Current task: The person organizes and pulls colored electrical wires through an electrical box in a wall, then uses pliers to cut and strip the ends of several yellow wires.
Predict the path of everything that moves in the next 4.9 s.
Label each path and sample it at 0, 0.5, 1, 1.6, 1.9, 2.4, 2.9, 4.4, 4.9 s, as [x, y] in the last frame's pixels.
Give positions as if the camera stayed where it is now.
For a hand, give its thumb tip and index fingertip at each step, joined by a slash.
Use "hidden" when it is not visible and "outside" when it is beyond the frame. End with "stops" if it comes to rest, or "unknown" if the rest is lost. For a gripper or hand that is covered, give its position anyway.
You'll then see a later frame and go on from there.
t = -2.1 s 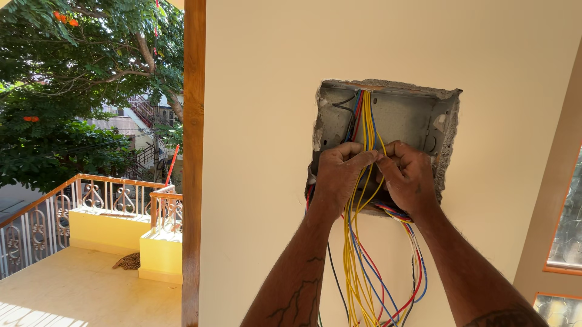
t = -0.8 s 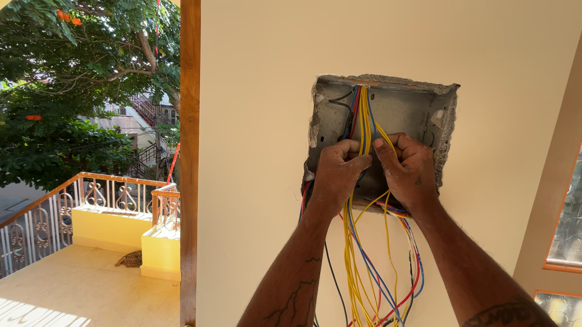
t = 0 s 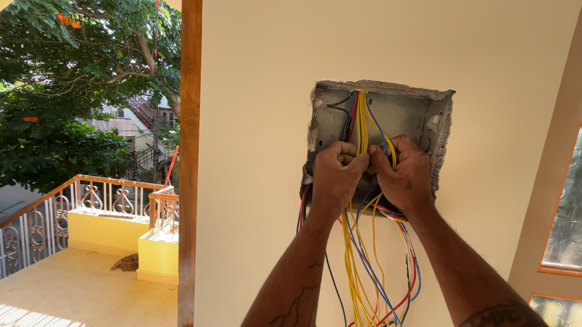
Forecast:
left hand: [366, 156]/[361, 156] [363, 159]/[366, 159] [363, 161]/[364, 161] [360, 160]/[362, 168] [361, 160]/[364, 160] [360, 162]/[362, 165] [364, 164]/[365, 167] [360, 162]/[363, 168] [364, 164]/[368, 168]

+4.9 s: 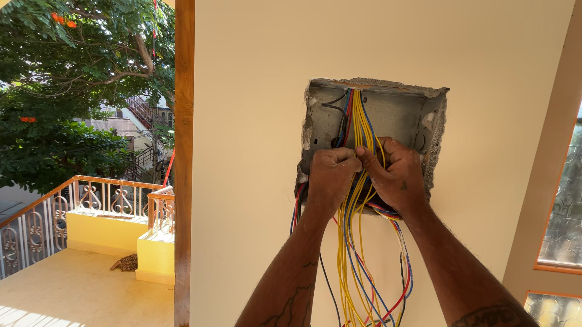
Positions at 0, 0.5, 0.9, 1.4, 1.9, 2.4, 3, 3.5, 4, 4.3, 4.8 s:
left hand: [358, 162]/[363, 166] [355, 162]/[358, 172] [350, 157]/[339, 173] [364, 162]/[357, 175] [365, 167]/[360, 174] [365, 164]/[355, 172] [365, 166]/[359, 175] stops
right hand: [360, 150]/[364, 155] [363, 150]/[367, 159] [358, 153]/[363, 161] [373, 144]/[366, 156] [378, 148]/[366, 152] [383, 145]/[372, 147] [378, 146]/[372, 151] [369, 151]/[366, 159] [374, 155]/[372, 157] [374, 155]/[373, 158] [372, 151]/[375, 160]

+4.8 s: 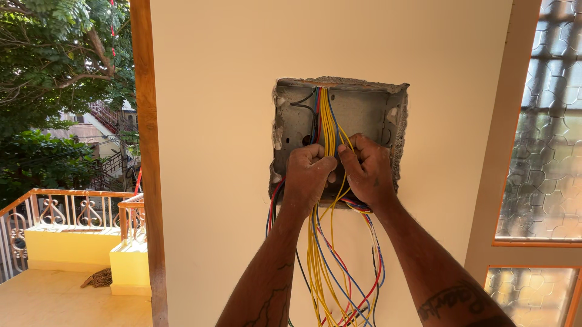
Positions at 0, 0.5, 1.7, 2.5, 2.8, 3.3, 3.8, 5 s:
left hand: [334, 160]/[333, 169] [332, 159]/[331, 169] [334, 155]/[338, 166] [334, 155]/[336, 167] [336, 155]/[334, 167] [334, 149]/[333, 156] stops

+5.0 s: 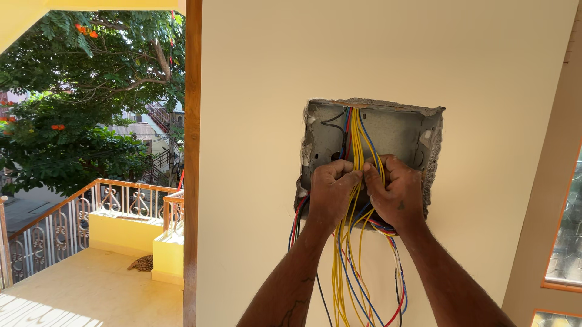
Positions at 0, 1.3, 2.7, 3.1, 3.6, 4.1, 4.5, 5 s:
bundle of yellow wires: [345, 225] [355, 225] [357, 220] [357, 221] [358, 224] [360, 224] [353, 224] [351, 226]
left hand: [360, 170]/[362, 179] [355, 170]/[360, 178] [356, 167]/[360, 178] [354, 168]/[357, 174] [356, 163]/[358, 170] [358, 163]/[360, 174] [355, 161]/[358, 172] [353, 155]/[357, 172]
right hand: [368, 166]/[370, 170] [366, 163]/[375, 176] [360, 166]/[364, 170] [363, 167]/[369, 170] [366, 173]/[371, 165] [366, 167]/[376, 177] [361, 173]/[367, 174] [359, 173]/[372, 189]

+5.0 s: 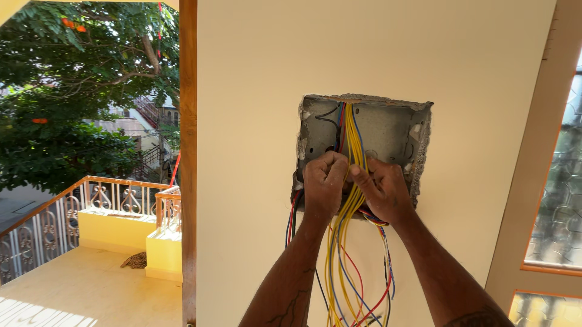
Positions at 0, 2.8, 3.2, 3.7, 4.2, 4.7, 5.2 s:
bundle of yellow wires: [344, 216] hidden [437, 283] [477, 298] [455, 291] [433, 284] [436, 285]
right hand: [351, 166]/[363, 181] outside outside outside outside outside outside

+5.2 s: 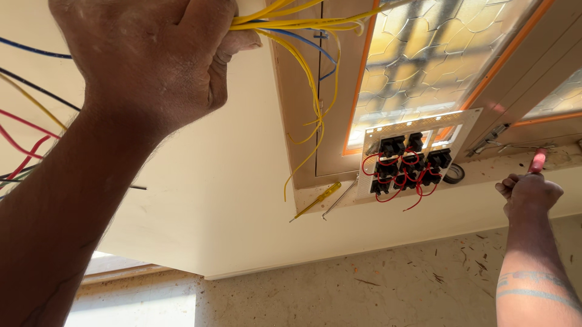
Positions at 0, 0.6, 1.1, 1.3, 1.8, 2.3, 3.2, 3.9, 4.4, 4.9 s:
bundle of yellow wires: [164, 23] outside outside [77, 29] [8, 57] outside outside outside outside outside
red-handled pliers: [538, 163] outside [373, 263] [307, 284] [258, 236] [206, 265] [216, 212] [229, 219] [157, 279] [128, 300]
left hand: [231, 37]/[207, 15] [250, 29]/[208, 36] [255, 47]/[211, 46] [221, 78]/[181, 78] [166, 176]/[141, 156] [194, 165]/[164, 137] [204, 141]/[173, 133] [200, 155]/[183, 139] [222, 128]/[202, 111] [215, 123]/[191, 113]
right hand: [540, 158]/[526, 161] [581, 188]/[545, 167] [354, 300]/[329, 249] [294, 315]/[286, 275] [198, 275]/[211, 246] [172, 290]/[180, 261] [177, 255]/[199, 201] [199, 241]/[201, 216] [130, 302]/[144, 271] [107, 317]/[121, 299]

